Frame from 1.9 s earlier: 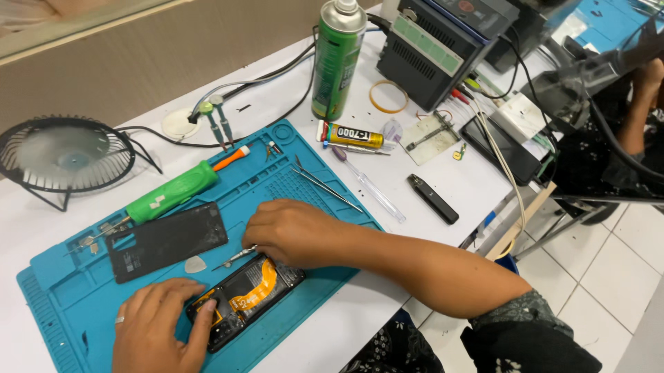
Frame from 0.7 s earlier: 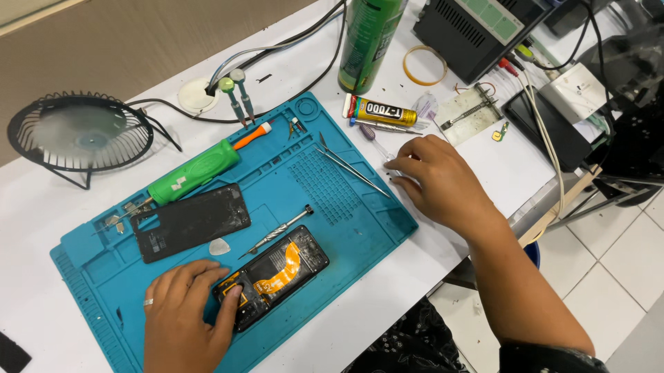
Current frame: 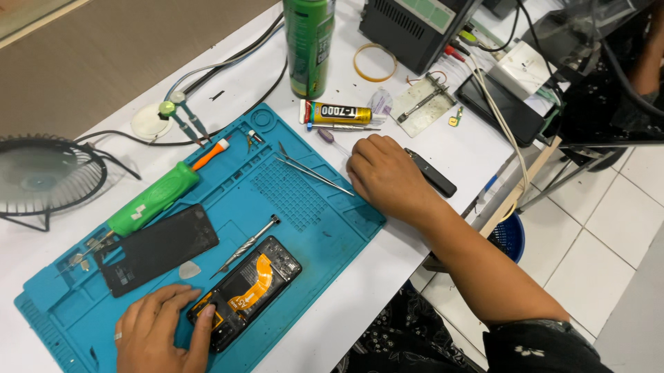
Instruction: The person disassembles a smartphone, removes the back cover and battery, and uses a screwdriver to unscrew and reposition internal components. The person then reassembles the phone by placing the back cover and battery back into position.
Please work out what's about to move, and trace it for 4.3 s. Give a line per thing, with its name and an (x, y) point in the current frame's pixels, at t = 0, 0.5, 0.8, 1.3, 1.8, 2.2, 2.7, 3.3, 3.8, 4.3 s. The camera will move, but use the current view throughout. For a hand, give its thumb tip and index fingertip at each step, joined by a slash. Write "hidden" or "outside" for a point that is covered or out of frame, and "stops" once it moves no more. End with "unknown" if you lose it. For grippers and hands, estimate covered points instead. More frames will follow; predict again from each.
silver precision screwdriver: (247, 246) (247, 246) (247, 246) (247, 246) (247, 246) (236, 243) (251, 204) stops
black phone back cover: (158, 251) (158, 251) (158, 251) (158, 251) (158, 251) (158, 251) (151, 250) (153, 264) (3, 302) (106, 315)
left hand: (210, 304)/(199, 294) (210, 304)/(198, 289) (209, 303)/(196, 288) (204, 306)/(195, 292) (131, 308)/(117, 294) (122, 301)/(118, 287) (120, 289)/(112, 290) (107, 293)/(32, 287) outside (39, 349)/(37, 320)
right hand: (347, 165)/(356, 168) (350, 206)/(355, 207) (346, 202)/(350, 205) (353, 165)/(349, 162) (259, 232)/(241, 220) (240, 243)/(231, 239) (256, 205)/(251, 199) stops

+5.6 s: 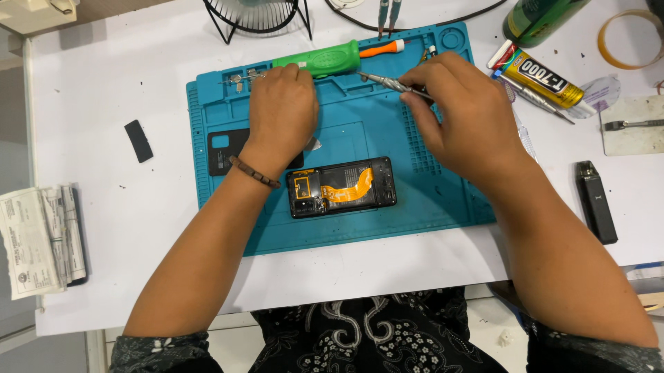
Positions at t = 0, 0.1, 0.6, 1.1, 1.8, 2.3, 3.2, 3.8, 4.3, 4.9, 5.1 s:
silver precision screwdriver: (399, 87) (401, 86) (388, 109) (363, 119) (363, 136) (392, 152) hidden hidden hidden hidden hidden
left hand: (298, 90)/(301, 98) (310, 88)/(306, 93) (307, 146)/(294, 135) (308, 156)/(293, 139) (315, 155)/(298, 144) (312, 152)/(305, 127) (309, 149)/(307, 135) (299, 100)/(296, 102) (301, 88)/(295, 101) (294, 145)/(293, 150) (302, 157)/(296, 143)
right hand: (408, 92)/(407, 82) (408, 93)/(410, 84) (394, 107)/(393, 102) (377, 116)/(395, 98) (360, 151)/(386, 127) (381, 160)/(397, 156) (361, 171)/(398, 169) (388, 176)/(381, 174) (368, 161)/(399, 164) (378, 158)/(389, 163) (380, 169)/(373, 158)

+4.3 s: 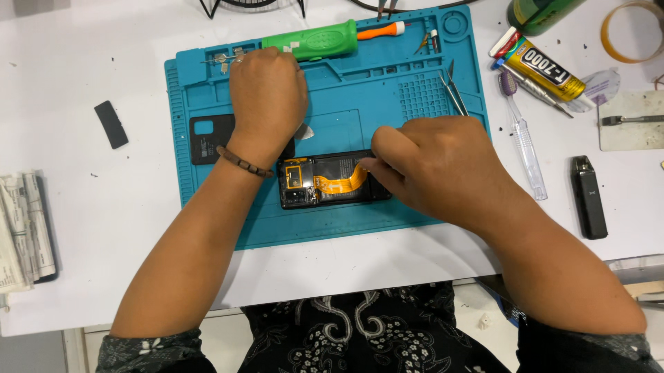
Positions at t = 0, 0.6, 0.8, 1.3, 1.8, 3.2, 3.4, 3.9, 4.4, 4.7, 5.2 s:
silver precision screwdriver: hidden hidden hidden (383, 153) (361, 152) (326, 174) (324, 175) (318, 170) (326, 154) stops
left hand: (293, 71)/(287, 85) (288, 134)/(287, 140) (296, 148)/(289, 132) (274, 142)/(260, 125) (290, 159)/(284, 145) (239, 137)/(244, 130) (242, 137)/(247, 133) (250, 142)/(254, 139) (253, 144)/(257, 143) stops
right hand: (367, 154)/(401, 158) (378, 151)/(391, 157) (380, 163)/(374, 151) (367, 155)/(376, 144) (359, 159)/(387, 148) (320, 179)/(321, 162) (317, 181)/(320, 163) (313, 175)/(319, 153) (326, 150)/(329, 128) stops

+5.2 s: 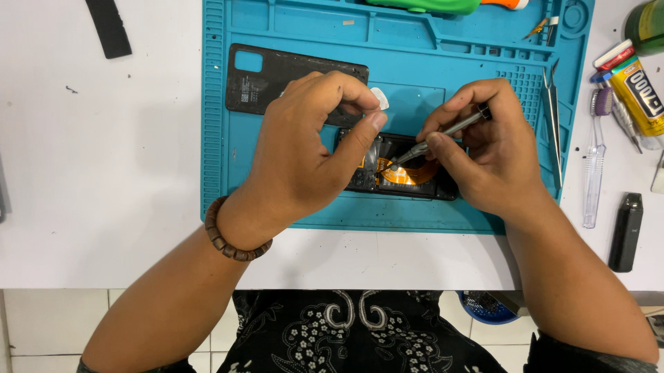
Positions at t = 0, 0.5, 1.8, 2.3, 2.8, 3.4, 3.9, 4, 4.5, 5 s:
silver precision screwdriver: (434, 141) (434, 153) hidden (413, 196) (406, 175) (483, 146) (458, 159) (444, 170) (397, 133) (370, 132)
left hand: (376, 116)/(374, 117) (378, 117)/(375, 116) (384, 27)/(380, 41) (384, 26)/(389, 22) (330, 110)/(325, 81) (360, 152)/(350, 115) (363, 150)/(351, 113) (358, 144)/(344, 105) (278, 89)/(275, 64) (278, 101)/(276, 85)
right hand: (433, 134)/(453, 110) (425, 152)/(452, 130) (429, 192)/(430, 207) (392, 199)/(423, 186) (392, 175)/(419, 183) (467, 156)/(544, 147) (448, 175)/(502, 184) (433, 183)/(484, 205) (378, 143)/(415, 116) (357, 140)/(379, 116)

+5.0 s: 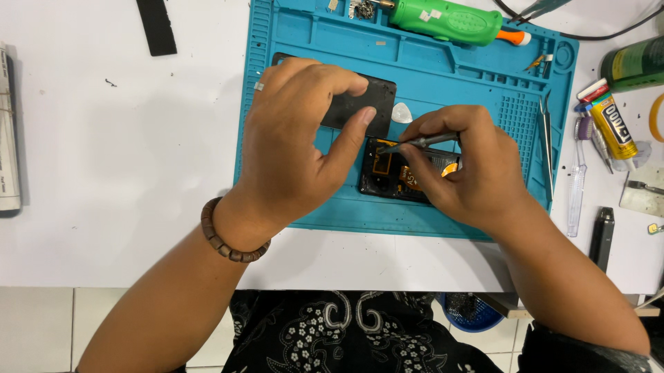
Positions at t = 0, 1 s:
silver precision screwdriver: (420, 142) (399, 153)
left hand: (366, 109)/(361, 96) (369, 114)/(364, 112)
right hand: (405, 148)/(432, 128) (375, 155)/(408, 137)

